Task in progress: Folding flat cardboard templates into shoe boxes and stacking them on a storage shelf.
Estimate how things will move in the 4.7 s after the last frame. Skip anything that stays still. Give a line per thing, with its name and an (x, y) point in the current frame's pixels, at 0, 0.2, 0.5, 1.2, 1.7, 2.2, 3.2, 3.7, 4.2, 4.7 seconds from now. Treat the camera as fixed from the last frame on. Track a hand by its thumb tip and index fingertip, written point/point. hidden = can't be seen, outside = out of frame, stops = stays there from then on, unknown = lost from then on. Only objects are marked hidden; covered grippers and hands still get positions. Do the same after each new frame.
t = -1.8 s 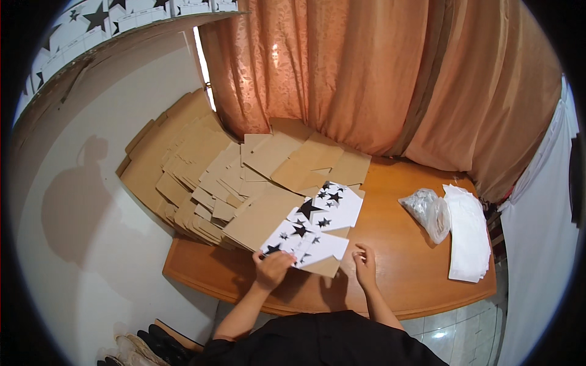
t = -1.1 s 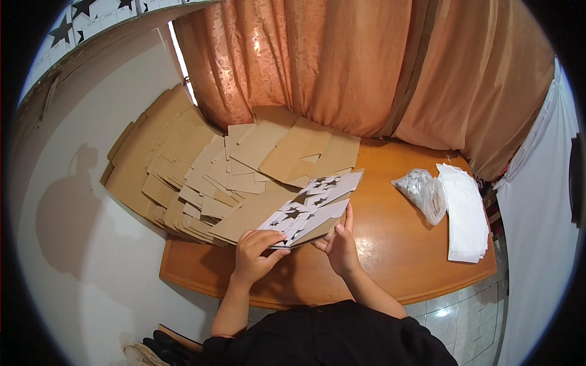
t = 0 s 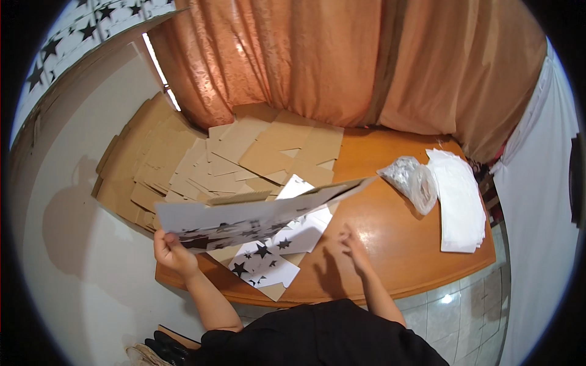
star-patterned cardboard shoe box: (252, 218) (310, 232) (384, 231) (392, 244) (387, 246) (369, 257) (380, 254) stops
left hand: (170, 235)/(175, 227) (201, 239)/(204, 222) (291, 241)/(295, 224) (350, 208)/(354, 207) (343, 209)/(348, 223) (315, 228)/(317, 221) (341, 262)/(337, 238) (342, 257)/(343, 243) (338, 258)/(345, 245) (335, 257)/(341, 244)
right hand: (345, 239)/(345, 227) (413, 222)/(402, 211) (445, 237)/(429, 228) (445, 225)/(436, 219) (427, 223)/(416, 226) (408, 234)/(399, 241) (426, 244)/(423, 225) (409, 245)/(412, 226) (412, 242)/(416, 225) (415, 242)/(414, 240)

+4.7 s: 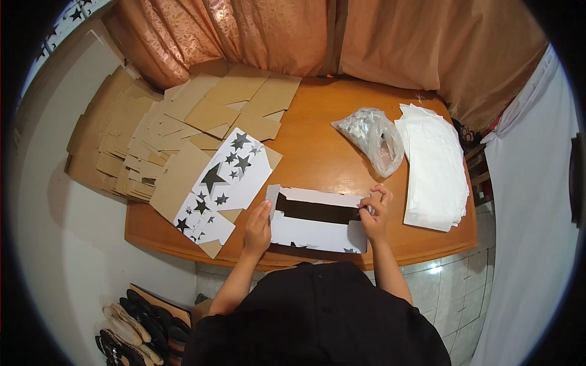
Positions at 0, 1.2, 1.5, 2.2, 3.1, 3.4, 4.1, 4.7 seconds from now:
star-patterned cardboard shoe box: (318, 220) (317, 210) (319, 214) (316, 214) (323, 204) stops
left hand: (266, 217)/(270, 203) (289, 225)/(287, 209) (283, 213)/(278, 198) (291, 209)/(264, 179) (266, 213)/(263, 198) (274, 225)/(269, 203) (287, 255)/(289, 243) (315, 250)/(315, 226)
right hand: (361, 210)/(360, 207) (349, 210)/(361, 180) (345, 212)/(367, 183) (344, 214)/(362, 191) (374, 206)/(374, 208) (365, 223)/(371, 207) (349, 256)/(352, 247) (322, 254)/(320, 227)

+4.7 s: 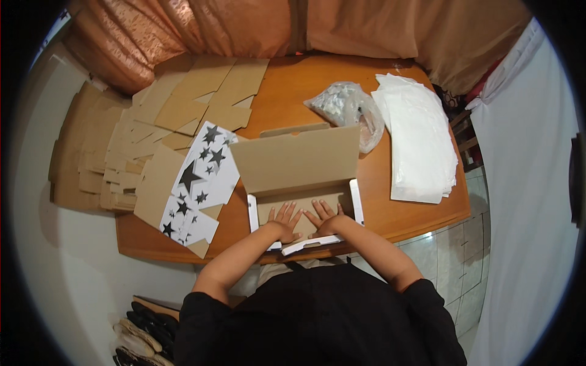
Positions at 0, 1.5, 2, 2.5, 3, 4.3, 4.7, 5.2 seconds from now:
star-patterned cardboard shoe box: (300, 190) (314, 189) (314, 189) (314, 189) (314, 189) (305, 188) stops
white tissue paper sheet: (418, 139) (415, 186) (389, 224) (306, 202) (305, 190) (312, 208) (312, 211) (316, 204)
left hand: (302, 236)/(300, 210) (390, 212)/(405, 197) (358, 236)/(353, 230) (260, 167)/(252, 169) (313, 211)/(325, 194) (295, 248)/(307, 222) (309, 236)/(310, 224) (313, 211)/(310, 208)
right hand: (310, 240)/(304, 211) (419, 230)/(418, 225) (435, 234)/(449, 190) (343, 186)/(345, 189) (336, 171)/(344, 174) (384, 211)/(382, 207) (370, 158)/(370, 154) (359, 123)/(357, 114)

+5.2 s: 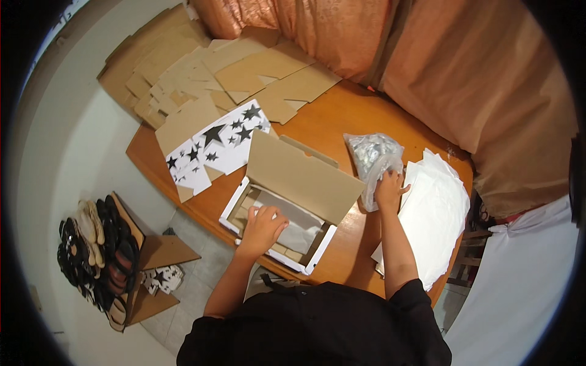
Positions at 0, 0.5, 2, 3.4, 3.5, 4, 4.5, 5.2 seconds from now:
star-patterned cardboard shoe box: (288, 206) (286, 206) (288, 202) (273, 223) (271, 223) (275, 215) (279, 213) (274, 213)
left hand: (286, 228)/(285, 224) (284, 225)/(286, 203) (272, 234)/(281, 233) (251, 217)/(252, 211) (241, 213)/(240, 200) (253, 225)/(246, 206) (254, 223)/(252, 209) (263, 235)/(266, 230)
right hand: (382, 182)/(386, 173) (387, 184)/(388, 179) (295, 218)/(299, 212) (309, 250)/(335, 241) (298, 257)/(333, 243) (296, 253)/(314, 247) (303, 255)/(314, 246) (277, 247)/(275, 239)

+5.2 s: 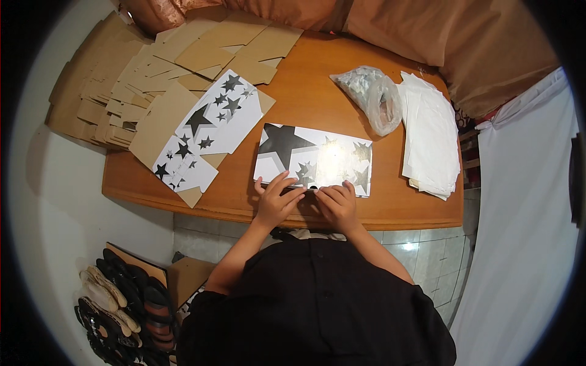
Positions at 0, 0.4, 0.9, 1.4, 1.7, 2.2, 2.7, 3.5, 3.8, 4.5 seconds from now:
star-patterned cardboard shoe box: (313, 161) (313, 161) (312, 158) (312, 156) (315, 162) (291, 261) outside hidden hidden hidden
left hand: (301, 196)/(303, 188) (304, 197)/(304, 192) (300, 188)/(303, 185) (301, 182)/(292, 174) (297, 197)/(274, 180) (295, 307)/(262, 287) outside unknown
right hand: (320, 201)/(318, 191) (320, 198)/(317, 191) (321, 185)/(324, 177) (356, 162)/(362, 152) (346, 194)/(346, 177) (337, 296)/(351, 255) outside unknown

